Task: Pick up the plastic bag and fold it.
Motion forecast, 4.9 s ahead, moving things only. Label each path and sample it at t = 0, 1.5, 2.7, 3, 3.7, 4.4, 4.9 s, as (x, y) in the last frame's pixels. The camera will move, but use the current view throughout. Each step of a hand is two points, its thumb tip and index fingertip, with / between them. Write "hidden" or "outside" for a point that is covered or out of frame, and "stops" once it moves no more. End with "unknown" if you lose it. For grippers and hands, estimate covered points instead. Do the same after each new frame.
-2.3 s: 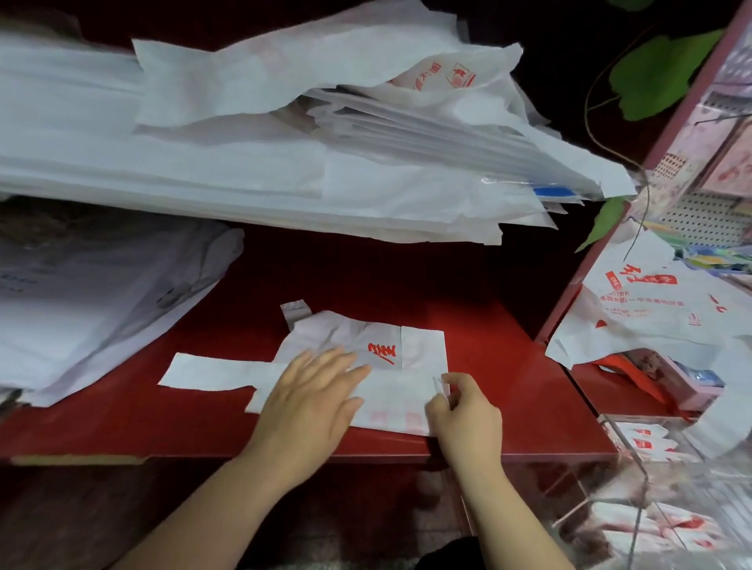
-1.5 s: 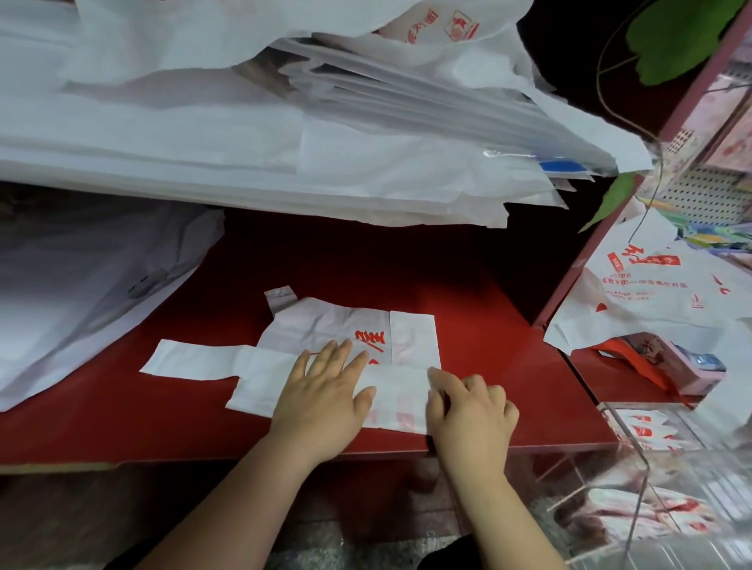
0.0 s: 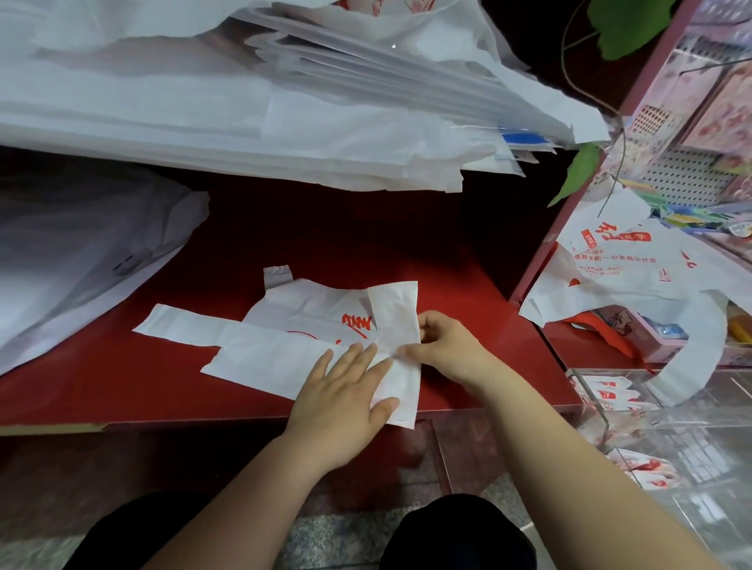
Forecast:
white plastic bag with red print: (329, 343) (298, 363) (302, 371) (322, 363) (391, 378) (392, 372) (382, 362)
left hand: (396, 383)/(392, 336) (368, 374)/(373, 377) (196, 444)/(226, 402) (214, 444)/(256, 421) (347, 425)/(375, 384) (375, 422)/(370, 432) (343, 382)/(377, 387)
right hand: (389, 350)/(399, 338) (376, 396)/(357, 401) (428, 327)/(399, 308) (316, 430)/(305, 393) (415, 425)/(393, 429) (421, 430)/(405, 412) (409, 350)/(431, 368)

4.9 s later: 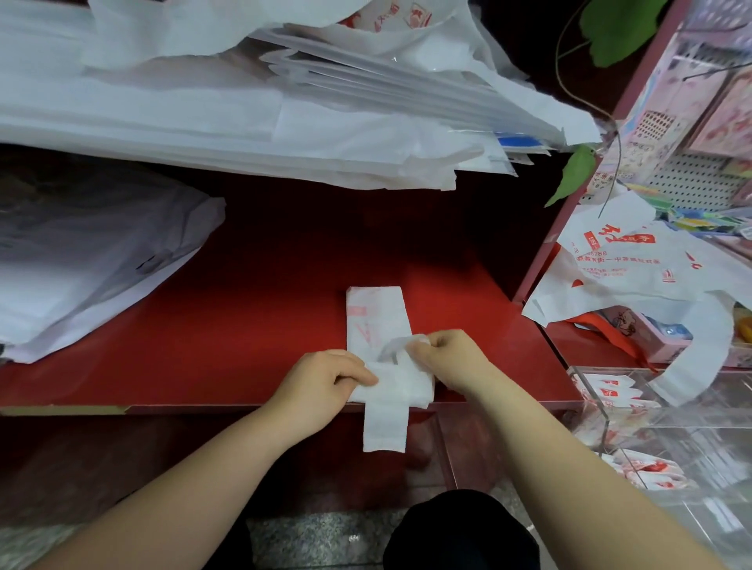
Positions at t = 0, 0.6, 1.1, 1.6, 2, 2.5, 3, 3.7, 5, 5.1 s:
white plastic bag with red print: (385, 355) (378, 344) (377, 347) (373, 332) (374, 331) (370, 355) (373, 371) (371, 360) (381, 394) (379, 394)
left hand: (348, 374)/(380, 378) (377, 383)/(394, 356) (368, 332)/(355, 352) (388, 412)/(386, 378) (408, 427)/(394, 340) (358, 438)/(373, 395) (325, 422)/(355, 396) (348, 344)/(341, 336) (341, 406)/(351, 398) (351, 404)/(356, 403)
right hand: (412, 345)/(431, 361) (405, 341)/(415, 354) (402, 332)/(403, 342) (396, 332)/(392, 343) (410, 321)/(415, 315) (406, 398)/(403, 385) (400, 401)/(385, 380) (400, 350)/(397, 361) (361, 427)/(385, 344) (366, 470)/(373, 394)

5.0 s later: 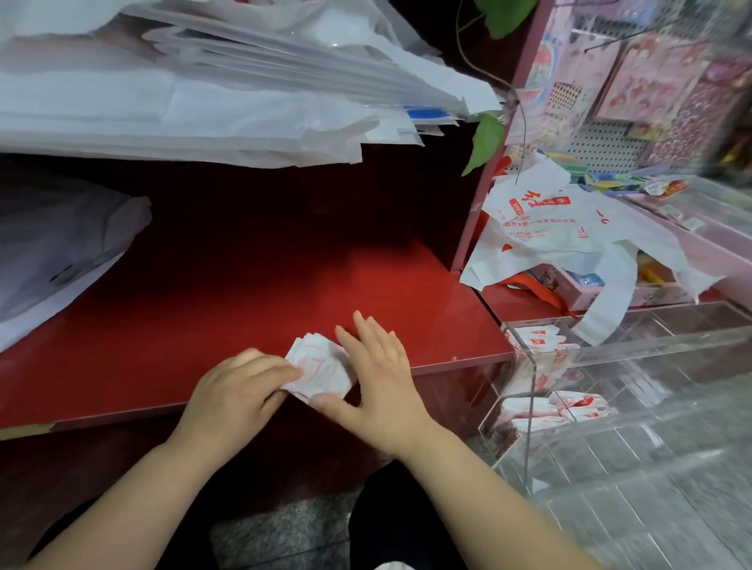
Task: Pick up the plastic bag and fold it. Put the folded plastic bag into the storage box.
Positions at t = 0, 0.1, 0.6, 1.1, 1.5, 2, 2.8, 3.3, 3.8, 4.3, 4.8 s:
white plastic bag with red print: (318, 368) (317, 369) (471, 364) (651, 309) (602, 306) (601, 317) (600, 338) (591, 337) stops
left hand: (285, 388)/(297, 380) (294, 385)/(303, 384) (462, 364)/(444, 368) (547, 350)/(528, 301) (567, 371)/(530, 303) (575, 359)/(521, 320) (549, 350)/(496, 345) (549, 353)/(497, 356) (570, 355)/(514, 322) (466, 327)/(442, 291) (458, 312)/(433, 254)
right hand: (300, 402)/(324, 322) (316, 444)/(318, 372) (475, 354)/(468, 367) (650, 312)/(658, 295) (608, 305)/(604, 307) (632, 312)/(639, 321) (610, 329)/(609, 339) (605, 325)/(594, 340) (611, 294)/(611, 287) (518, 233)/(519, 215) (555, 266)/(544, 234)

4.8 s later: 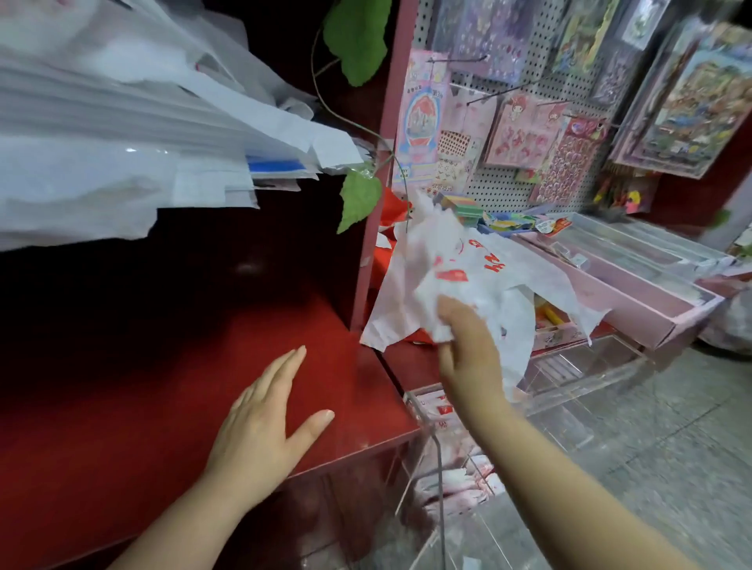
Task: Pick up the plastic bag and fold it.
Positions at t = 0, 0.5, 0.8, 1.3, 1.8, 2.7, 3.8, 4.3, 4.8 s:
white plastic bag with red print: (432, 270) (227, 426) (170, 409) (158, 425) (167, 403) (165, 406) (171, 416) (116, 433) (61, 462)
left hand: (342, 397)/(308, 326) outside/(183, 467) (55, 549)/(69, 540) outside/(1, 548) (9, 452)/(1, 481) (105, 507)/(174, 395) (71, 423)/(97, 389) (60, 514)/(76, 471) outside/(98, 538)
right hand: (447, 330)/(431, 293) (190, 511)/(162, 497) (202, 530)/(216, 478) (297, 465)/(277, 459) (313, 394)/(313, 407) (317, 401)/(323, 360) (127, 471)/(142, 427) (153, 470)/(141, 443) (196, 567)/(161, 505)

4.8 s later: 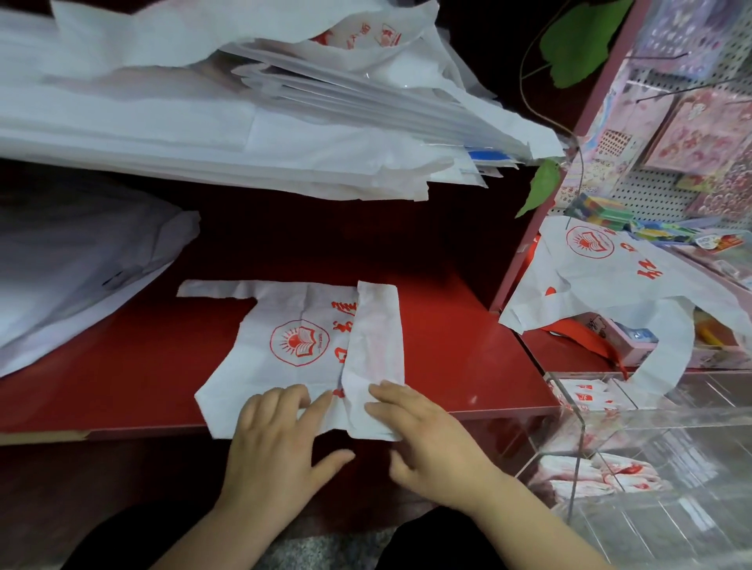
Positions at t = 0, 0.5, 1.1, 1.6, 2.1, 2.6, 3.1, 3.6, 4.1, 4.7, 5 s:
white plastic bag with red print: (315, 353) (343, 352) (351, 364) (350, 346) (349, 342) (345, 345) (339, 347) (338, 353) (346, 344) (355, 339) (369, 327)
left hand: (349, 449)/(320, 414) (183, 357)/(194, 350) (315, 482)/(320, 393) (281, 354)/(279, 365) (311, 323)/(305, 312) (403, 370)/(394, 330) (398, 373)/(380, 328) (285, 372)/(263, 332) (414, 378)/(410, 341) (411, 382)/(426, 351) (404, 377)/(431, 356)
right hand: (389, 451)/(364, 402) (416, 420)/(412, 407) (413, 427)/(405, 394) (434, 362)/(438, 384) (438, 356)/(437, 356) (440, 353)/(439, 335) (419, 374)/(396, 353) (420, 383)/(416, 345) (448, 344)/(448, 338) (428, 337)/(438, 319) (433, 353)/(428, 342)

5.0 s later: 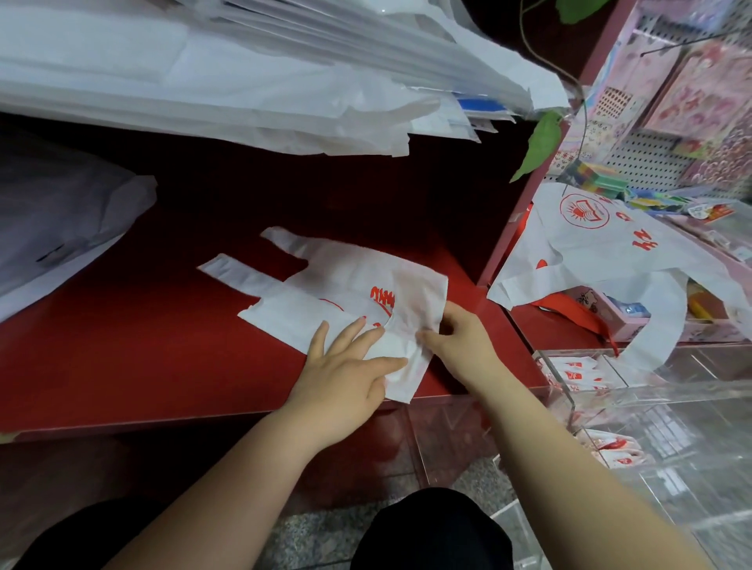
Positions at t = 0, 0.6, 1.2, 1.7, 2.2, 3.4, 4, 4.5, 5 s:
white plastic bag with red print: (347, 306) (329, 316) (335, 319) (311, 323) (282, 329) (270, 347) (273, 361) (289, 357) (319, 341)
left hand: (384, 360)/(415, 337) (378, 373)/(390, 315) (387, 360)/(405, 329) (397, 364)/(398, 347) (367, 325)/(356, 288) (326, 333)/(314, 293) (159, 441)/(209, 397) (180, 461)/(235, 433) (310, 297)/(311, 257)
right hand: (417, 333)/(412, 321) (428, 351)/(406, 342) (433, 344)/(434, 345) (406, 323)/(404, 301) (387, 342)/(382, 305) (376, 339)/(382, 298) (359, 297)/(372, 279) (265, 426)/(287, 398) (348, 366)/(347, 381)

